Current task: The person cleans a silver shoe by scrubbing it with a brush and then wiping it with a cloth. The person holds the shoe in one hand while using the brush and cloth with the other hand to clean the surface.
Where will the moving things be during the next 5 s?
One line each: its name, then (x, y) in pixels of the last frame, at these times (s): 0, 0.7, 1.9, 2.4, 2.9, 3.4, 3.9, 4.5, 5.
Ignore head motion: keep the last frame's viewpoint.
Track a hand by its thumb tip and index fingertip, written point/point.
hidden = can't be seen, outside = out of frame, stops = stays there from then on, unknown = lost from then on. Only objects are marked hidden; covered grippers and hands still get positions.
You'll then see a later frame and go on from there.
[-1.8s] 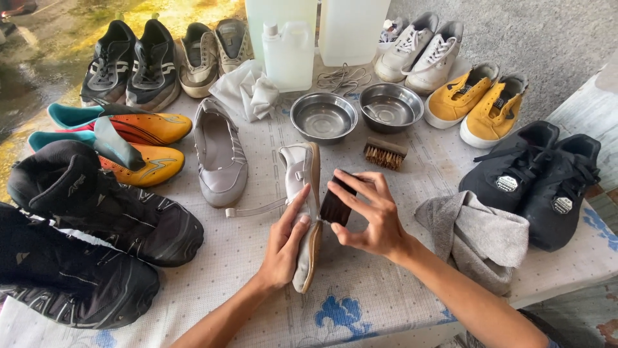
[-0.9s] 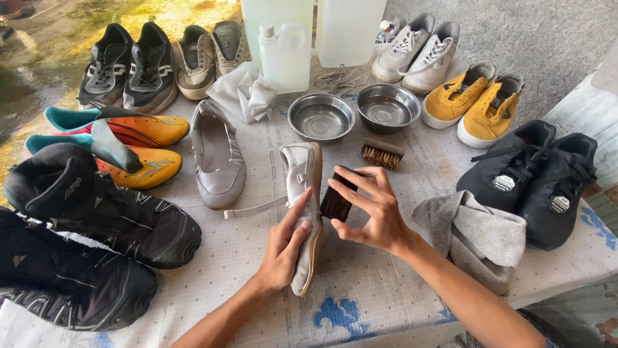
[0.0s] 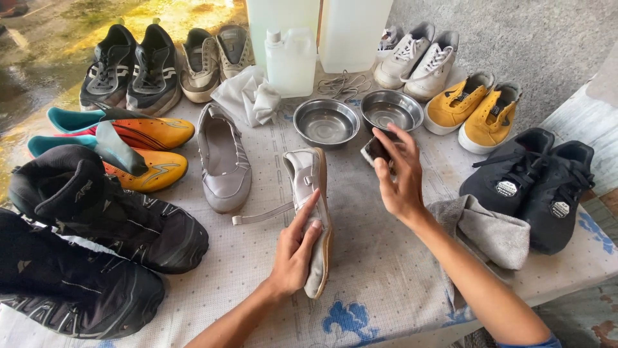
black brush: (379, 150) (318, 120) (326, 130) stops
grey cloth: (485, 235) (485, 235) (443, 232) (406, 212) (406, 214) (400, 220) (387, 210) (386, 211) (381, 228)
left hand: (316, 221)/(316, 190) (309, 214)/(310, 184) (307, 213)/(307, 182) (308, 214)/(307, 178) (308, 215)/(308, 178) (307, 216)/(305, 180) (309, 216)/(306, 180) (311, 218)/(308, 181) (314, 216)/(312, 182)
right hand: (382, 161)/(376, 132) (311, 132)/(322, 110) (463, 224)/(469, 210) (406, 214)/(422, 198) (434, 198)/(439, 183) (375, 196)/(373, 181) (324, 203)/(313, 183) (327, 203)/(311, 191) (340, 226)/(319, 212)

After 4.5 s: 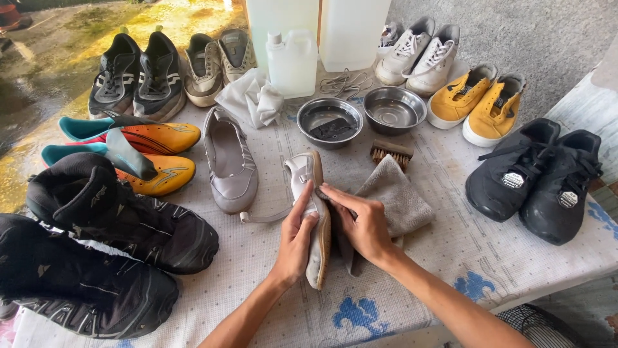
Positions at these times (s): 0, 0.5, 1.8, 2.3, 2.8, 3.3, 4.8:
grey cloth: (391, 205) (386, 221) (375, 253) (378, 257) (367, 259) (372, 255) (375, 256)
left hand: (317, 215)/(312, 179) (320, 213)/(317, 179) (317, 208)/(315, 181) (316, 207)/(316, 181) (316, 205)/(318, 181) (317, 206)/(320, 179) (323, 215)/(323, 185)
right hand: (332, 200)/(316, 189) (346, 222)/(325, 209) (350, 301)/(334, 274) (352, 315)/(333, 291) (365, 231)/(356, 212) (335, 204)/(322, 193) (372, 274)/(344, 259)

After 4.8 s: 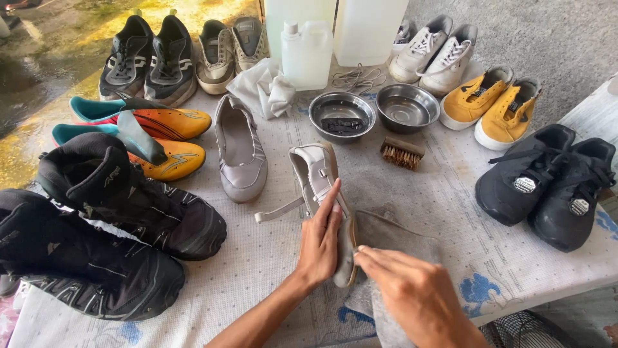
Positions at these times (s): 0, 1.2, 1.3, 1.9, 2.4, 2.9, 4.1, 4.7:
grey cloth: (394, 251) (400, 256) (400, 258) (396, 262) (399, 261) (384, 278) (398, 295) (398, 287)
left hand: (337, 208)/(337, 179) (325, 204)/(324, 176) (322, 201)/(321, 175) (324, 201)/(327, 176) (317, 189)/(319, 165) (367, 231)/(334, 160) (383, 244)/(347, 183) (384, 244)/(344, 183)
right hand: (382, 271)/(356, 254) (356, 259)/(344, 240) (356, 276)/(341, 256) (363, 291)/(347, 277) (359, 296)/(344, 291) (407, 235)/(406, 231) (391, 241)/(387, 235) (383, 234)/(389, 216)

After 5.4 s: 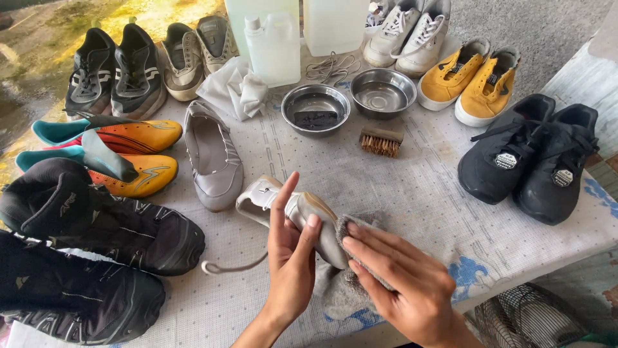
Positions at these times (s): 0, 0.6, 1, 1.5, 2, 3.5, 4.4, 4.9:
silver shoe with strap: (297, 215) (320, 224) (315, 231) (317, 236) (311, 234) (311, 193) (325, 204) (326, 164)
grey cloth: (355, 276) (376, 271) (382, 272) (382, 269) (371, 285) (437, 216) (444, 218) (444, 218)
left hand: (318, 218)/(298, 175) (314, 251)/(309, 188) (311, 240)/(286, 199) (330, 223)/(319, 183) (307, 216)/(300, 186) (316, 199)/(306, 140) (229, 165)/(258, 175) (279, 179)/(248, 159)
right hand: (352, 259)/(348, 243) (365, 226)/(362, 211) (366, 227)/(359, 213) (349, 205)/(340, 192) (348, 257)/(338, 237) (401, 193)/(394, 188) (363, 196)/(362, 172) (355, 182)/(386, 172)

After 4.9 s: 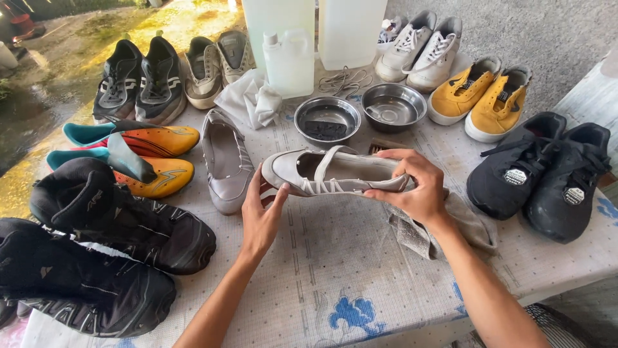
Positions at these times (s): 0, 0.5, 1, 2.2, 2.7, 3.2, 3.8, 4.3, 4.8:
silver shoe with strap: (336, 174) (321, 172) (321, 170) (302, 198) (322, 222) (324, 222) (316, 219) stops
wooden brush with brown bristles: (386, 148) (386, 148) (386, 148) (386, 148) (386, 148) (383, 155) (381, 152) (395, 138) (388, 138)
left hand: (290, 186)/(261, 166) (249, 176)/(249, 164) (238, 173)/(243, 158) (273, 181)/(238, 165) (308, 196)/(280, 170) (317, 210)/(295, 174) (315, 221)/(313, 178) (321, 228)/(305, 171) (320, 246)/(312, 175)
right hand: (364, 192)/(394, 184) (357, 191)/(372, 178) (355, 198)/(377, 152) (356, 228)/(330, 209) (345, 222)/(331, 202) (389, 154)/(388, 146) (384, 152)/(386, 149) (402, 130)/(405, 125) (396, 135)/(393, 121)

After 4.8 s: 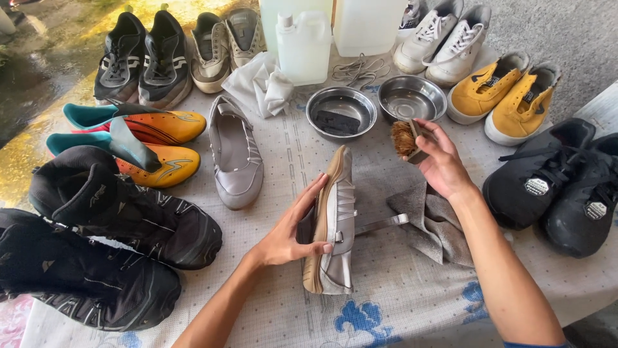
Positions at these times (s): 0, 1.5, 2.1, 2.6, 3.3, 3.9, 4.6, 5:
silver shoe with strap: (331, 222) (333, 209) (336, 193) (339, 214) (349, 221) (343, 227) (347, 233) (343, 229)
wooden brush with brown bristles: (408, 140) (448, 121) (436, 136) (436, 139) (433, 142) (431, 141) (441, 118) (414, 94)
left hand: (333, 253)/(326, 176) (303, 200)/(268, 168) (309, 216)/(305, 200) (316, 244)/(302, 231) (339, 260)/(364, 224) (346, 248)/(363, 219) (341, 248)/(360, 221) (332, 240)/(351, 215)
right hand: (417, 138)/(414, 121) (472, 122)/(441, 115) (468, 122)/(423, 122) (465, 124)/(426, 132) (456, 128)/(413, 135) (457, 129)/(412, 135) (428, 112)/(446, 102) (397, 94)/(418, 83)

